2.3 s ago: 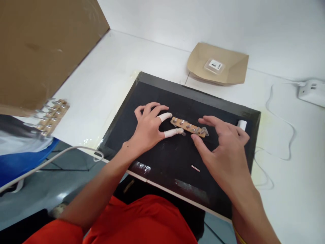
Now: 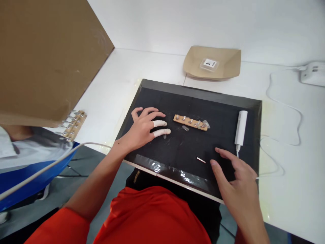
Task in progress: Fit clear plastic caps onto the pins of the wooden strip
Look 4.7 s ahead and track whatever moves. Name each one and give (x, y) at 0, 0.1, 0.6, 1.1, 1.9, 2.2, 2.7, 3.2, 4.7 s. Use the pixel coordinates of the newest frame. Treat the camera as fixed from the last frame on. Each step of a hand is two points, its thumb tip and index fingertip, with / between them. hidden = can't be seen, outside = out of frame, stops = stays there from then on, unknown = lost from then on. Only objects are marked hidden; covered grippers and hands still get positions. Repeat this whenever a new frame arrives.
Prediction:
clear plastic cap: (165, 135) (165, 135) (165, 135) (165, 134) (172, 123) (178, 116) stops
left hand: (166, 128)/(166, 126) (165, 127)/(167, 127) (166, 140)/(165, 132) (166, 140)/(163, 132) (175, 130)/(171, 122) (180, 122)/(177, 115) (179, 123)/(178, 113) (181, 125)/(182, 111) (163, 76)/(160, 69)
right hand: (213, 159)/(215, 150) (214, 159)/(216, 150) (215, 160)/(217, 151) (225, 163)/(227, 156) (219, 163)/(220, 155) (210, 162)/(212, 155) (200, 161)/(202, 154) (196, 163)/(198, 155) (186, 130)/(188, 128)

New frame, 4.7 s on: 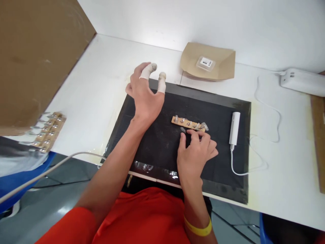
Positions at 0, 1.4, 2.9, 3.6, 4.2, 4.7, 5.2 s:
clear plastic cap: (183, 129) (182, 132) (182, 120) (181, 121) (178, 125) stops
left hand: (161, 75)/(158, 67) (160, 67)/(159, 57) (161, 68)/(159, 59) stops
right hand: (185, 133)/(186, 130) (181, 133)/(186, 129) (181, 124)/(184, 115) (183, 124)/(183, 117) (187, 121)/(186, 117) (180, 128)/(189, 131) (178, 128)/(183, 127)

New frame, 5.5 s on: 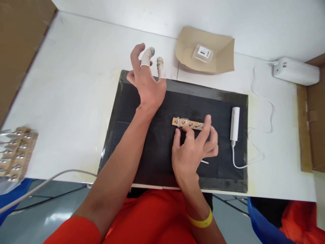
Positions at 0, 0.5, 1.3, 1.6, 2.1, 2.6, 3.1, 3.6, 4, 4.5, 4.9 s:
clear plastic cap: (180, 129) (182, 148) (188, 155) (188, 155) (188, 155) (188, 155) (201, 176) (200, 175) (200, 174) (198, 172) (201, 171)
left hand: (156, 63)/(155, 48) (158, 63)/(156, 48) (146, 60)/(146, 40) (155, 67)/(152, 45) (149, 66)/(149, 44) (152, 63)/(148, 43) (151, 67)/(153, 47) (149, 67)/(151, 46) (149, 68)/(152, 47) (150, 67)/(151, 47) (155, 67)/(155, 50)
right hand: (180, 129)/(184, 129) (182, 151)/(191, 156) (190, 163)/(190, 154) (189, 164)/(188, 155) (201, 164)/(206, 168) (203, 182)/(204, 182) (204, 178)/(201, 170) (203, 177)/(202, 170) (202, 174)/(202, 171) (200, 171)/(203, 174) (201, 172)/(202, 165)

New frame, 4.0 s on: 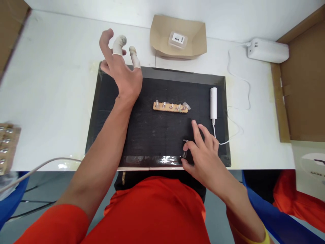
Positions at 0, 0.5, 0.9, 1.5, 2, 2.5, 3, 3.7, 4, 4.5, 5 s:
clear plastic cap: (184, 154) (181, 152) (183, 150) (184, 151) (176, 107) (172, 106) stops
left hand: (125, 58)/(123, 36) (126, 57)/(123, 36) (130, 56)/(127, 38) (130, 57)/(128, 38) (132, 56)/(129, 40) (129, 58)/(128, 40) (137, 54)/(130, 40) (136, 51)/(130, 40) (133, 53)/(130, 40) (136, 52)/(131, 41) (138, 47)/(131, 36)
right hand: (186, 154)/(186, 151) (183, 151)/(186, 153) (184, 151)/(185, 145) (185, 152)/(185, 147) (174, 109)/(174, 106) (172, 107)/(172, 104) (170, 109)/(173, 99) (172, 108)/(171, 105) (172, 108)/(171, 104) (172, 109)/(169, 100) (183, 112)/(186, 97)

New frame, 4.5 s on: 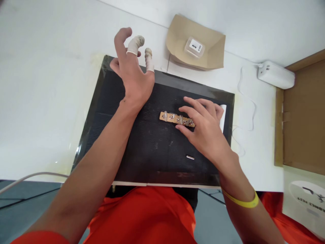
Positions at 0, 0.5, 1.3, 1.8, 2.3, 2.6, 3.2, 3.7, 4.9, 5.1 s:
wooden strip with metal pins: (177, 119) (177, 119) (177, 119) (177, 119) (177, 119) (177, 119) (177, 119) (177, 119) (177, 127) (178, 128)
right hand: (180, 121)/(179, 112) (194, 130)/(200, 114) unknown

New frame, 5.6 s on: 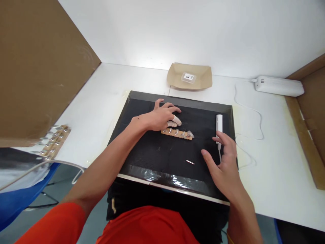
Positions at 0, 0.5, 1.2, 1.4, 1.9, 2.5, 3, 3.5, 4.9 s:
left hand: (170, 121)/(178, 125) (170, 122)/(172, 124) (164, 126)/(165, 126) (164, 137)/(163, 127) (164, 131)/(162, 130) (163, 133)/(162, 129) (165, 134)/(165, 128) (166, 133)/(163, 125) (168, 138)/(165, 122)
right hand: (203, 149)/(215, 130) (208, 153)/(219, 136) (206, 155)/(216, 138) (208, 156)/(217, 139) (211, 157)/(217, 142) (210, 158)/(216, 143) (207, 158)/(212, 144) (206, 160)/(210, 146) (198, 162)/(201, 147)

